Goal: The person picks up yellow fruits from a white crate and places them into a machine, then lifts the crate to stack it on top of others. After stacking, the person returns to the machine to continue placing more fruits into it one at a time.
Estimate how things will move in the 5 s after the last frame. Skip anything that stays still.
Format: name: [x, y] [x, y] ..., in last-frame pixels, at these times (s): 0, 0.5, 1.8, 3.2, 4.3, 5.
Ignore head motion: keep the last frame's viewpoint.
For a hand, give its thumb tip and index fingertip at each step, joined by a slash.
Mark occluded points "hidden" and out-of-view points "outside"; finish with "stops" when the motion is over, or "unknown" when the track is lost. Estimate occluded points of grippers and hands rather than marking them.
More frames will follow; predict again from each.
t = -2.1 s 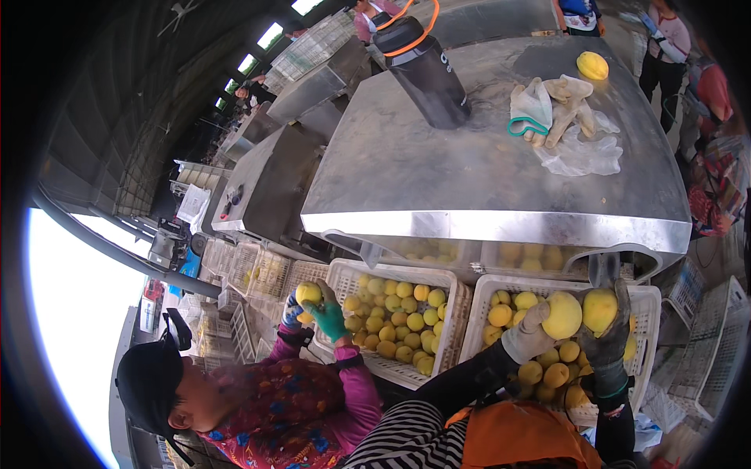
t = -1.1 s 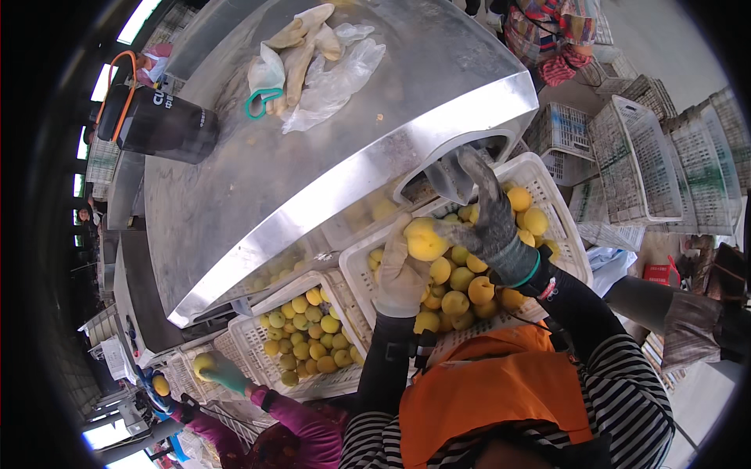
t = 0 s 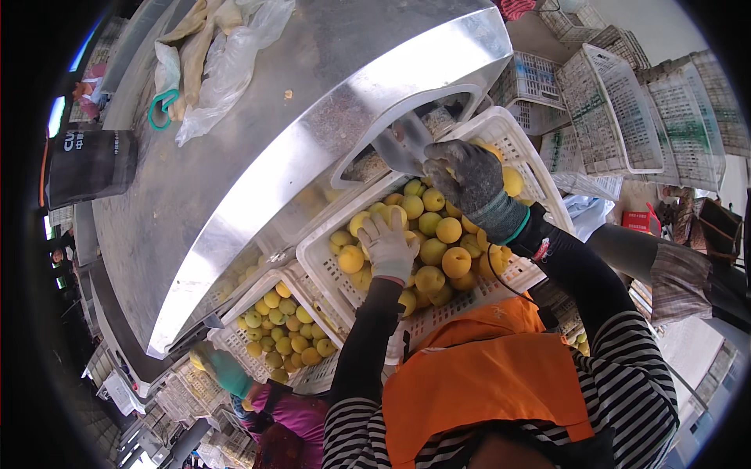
yellow peach: [393, 218] [411, 217] [396, 220] hidden hidden hidden
yellow peach with leaves: hidden hidden hidden [393, 243] [418, 169] hidden
left hand: [413, 233]/[394, 206] [419, 220]/[413, 198] [363, 214]/[391, 186] [362, 254]/[392, 210] [382, 216]/[402, 205] [460, 266]/[457, 234]
right hand: [431, 175]/[431, 150] [454, 223]/[458, 171] [396, 208]/[409, 151] [429, 254]/[436, 190] [398, 193]/[423, 126] [470, 218]/[471, 193]

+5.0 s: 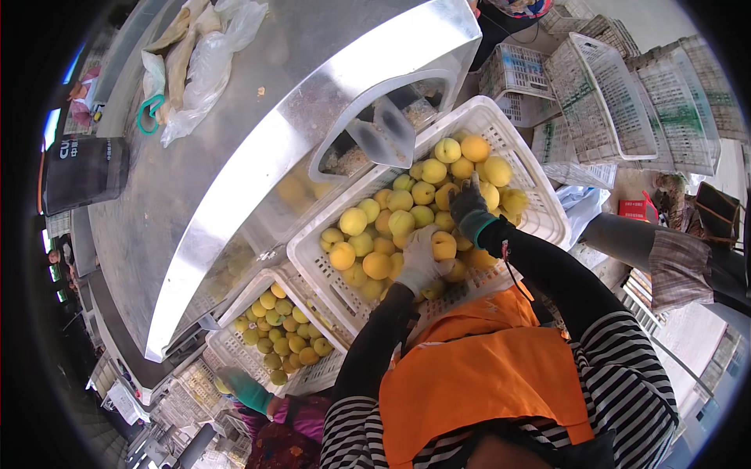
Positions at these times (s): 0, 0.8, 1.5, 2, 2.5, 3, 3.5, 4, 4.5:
orange-yellow peach: [442, 245] [360, 231] [388, 200] hidden hidden hidden hidden hidden hidden
yellow peach: hidden hidden hidden hidden hidden [441, 213] [439, 206] [377, 127] hidden
greenish-yellow peach: hidden hidden hidden hidden hidden [396, 217] [374, 213] [365, 223] [389, 154]
yellow peach: hidden hidden hidden hidden hidden [414, 257] [399, 257] [385, 264] [385, 248]
left hand: [446, 260]/[440, 229] [342, 236]/[365, 203] [351, 220]/[344, 180] [430, 249]/[414, 212] [432, 248]/[424, 223] [384, 223]/[407, 207] [342, 229]/[387, 196] [340, 231]/[374, 204] [344, 219]/[364, 190]
right hand: [453, 213]/[452, 188] [380, 168]/[392, 116] [375, 226]/[376, 149] [370, 128]/[372, 97] [475, 203]/[467, 186] [436, 246]/[429, 191] [425, 238]/[424, 171] [362, 140]/[380, 93] [375, 183]/[389, 117]

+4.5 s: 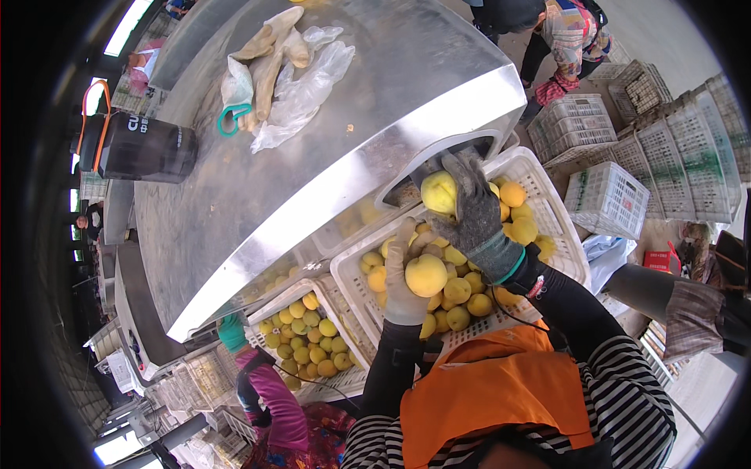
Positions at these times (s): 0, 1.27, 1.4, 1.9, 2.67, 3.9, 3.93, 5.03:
yellow peach: [425, 276] [440, 178] hidden hidden hidden hidden hidden hidden
yellow peach: hidden hidden hidden [459, 276] [427, 254] [453, 207] [450, 197] hidden
left hand: [393, 245]/[412, 222] [415, 241]/[410, 229] [431, 253]/[417, 241] [464, 284]/[457, 262] [407, 261]/[432, 222] [424, 233]/[422, 207] [416, 233]/[415, 207] [465, 246]/[446, 218]
right hand: [425, 217]/[444, 160] [422, 201]/[447, 157] [419, 177]/[436, 160] [493, 262]/[494, 237] [460, 270]/[466, 196] [442, 217]/[459, 174] [439, 204]/[458, 163] [488, 204]/[496, 180]

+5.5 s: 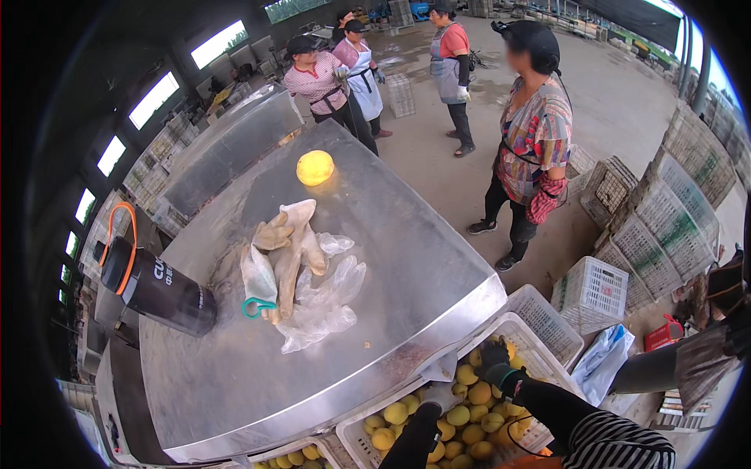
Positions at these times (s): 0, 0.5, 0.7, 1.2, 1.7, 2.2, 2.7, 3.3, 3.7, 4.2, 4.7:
yellow peach: hidden [489, 390] [494, 391] [466, 427] [574, 398] [615, 394] [536, 453] [485, 432] [433, 347] hidden hidden
yellow peach: hidden hidden [462, 410] outside outside outside outside outside outside [432, 436] [438, 364]
yellow peach: hidden hidden [452, 432] outside outside outside outside outside outside [441, 468] [447, 448]
left hand: [464, 392]/[453, 375] [471, 402]/[465, 384] [462, 402]/[457, 391] [459, 416]/[457, 390] [436, 464]/[432, 423] outside outside/[488, 439] [431, 460]/[456, 432] [393, 459]/[425, 433] [400, 421]/[429, 403] [394, 411]/[429, 393]
right hand: [476, 368]/[482, 343] [491, 399]/[487, 374] [506, 395]/[494, 373] [468, 438]/[457, 402] [573, 408]/[572, 376] [619, 403]/[616, 374] outside/[539, 431] [466, 452]/[489, 408] [421, 361]/[440, 319] [436, 428]/[442, 379] [420, 360]/[436, 325]

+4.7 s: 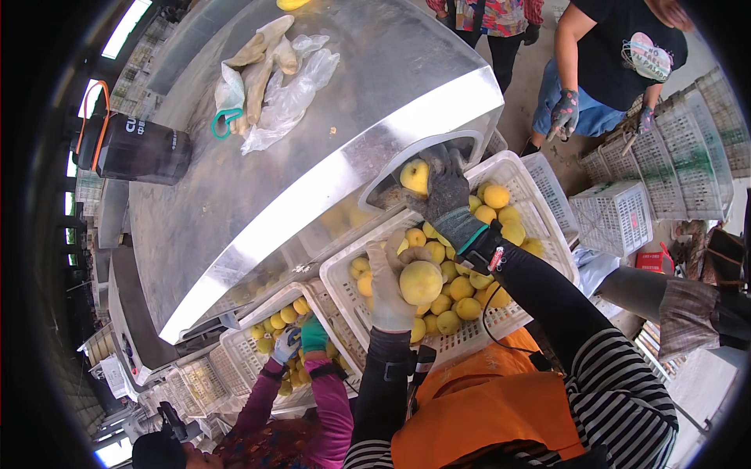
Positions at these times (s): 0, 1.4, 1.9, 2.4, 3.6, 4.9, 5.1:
yellow peach: hidden hidden [506, 216] [482, 252] [416, 171] hidden hidden
yellow peach: hidden hidden hidden [440, 260] [403, 260] hidden hidden
left hand: [370, 243]/[410, 227] [424, 269]/[425, 250] [427, 280]/[432, 261] [427, 263]/[445, 246] [371, 257]/[396, 236] [392, 256]/[364, 244] [403, 256]/[375, 243]
right hand: [403, 189]/[422, 151] [404, 154]/[411, 138] [501, 224]/[501, 223] [475, 278]/[474, 220] [403, 187]/[427, 140] [437, 241]/[438, 232] [446, 234]/[446, 222]

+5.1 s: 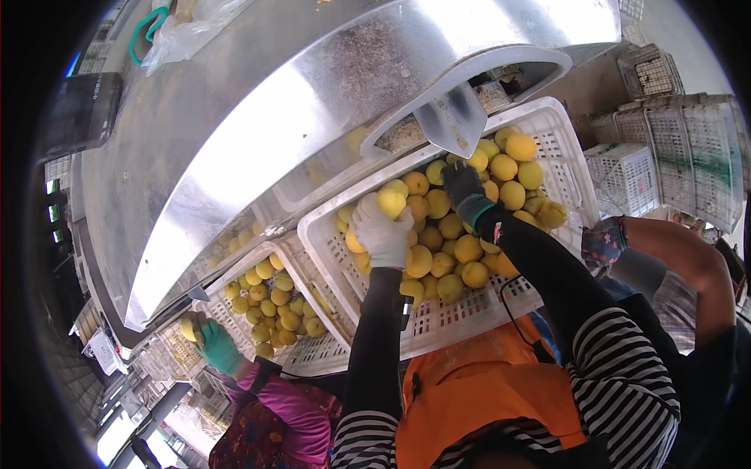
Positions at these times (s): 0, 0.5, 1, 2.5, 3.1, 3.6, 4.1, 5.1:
greenish-yellow peach: hidden [464, 254] [430, 99] hidden hidden hidden hidden hidden
yellow peach: [391, 203] [399, 243] [411, 205] hidden hidden hidden hidden hidden
greenish-yellow peach: hidden hidden hidden [470, 167] [468, 200] [445, 123] hidden hidden
orange-yellow peach: hidden hidden hidden hidden [406, 202] [404, 203] [435, 209] hidden
left hand: [400, 208]/[367, 192] [363, 239]/[405, 207] [378, 217]/[411, 183] [480, 210]/[463, 184] [410, 226]/[423, 183] [424, 225]/[396, 175] [377, 221]/[394, 189] [456, 230]/[467, 203]
right hand: [449, 184]/[451, 170] [439, 291]/[464, 207] [407, 112]/[441, 69] [469, 178]/[477, 151] [451, 236]/[462, 153] [430, 130]/[461, 87] [400, 250]/[436, 156] [498, 196]/[495, 190]

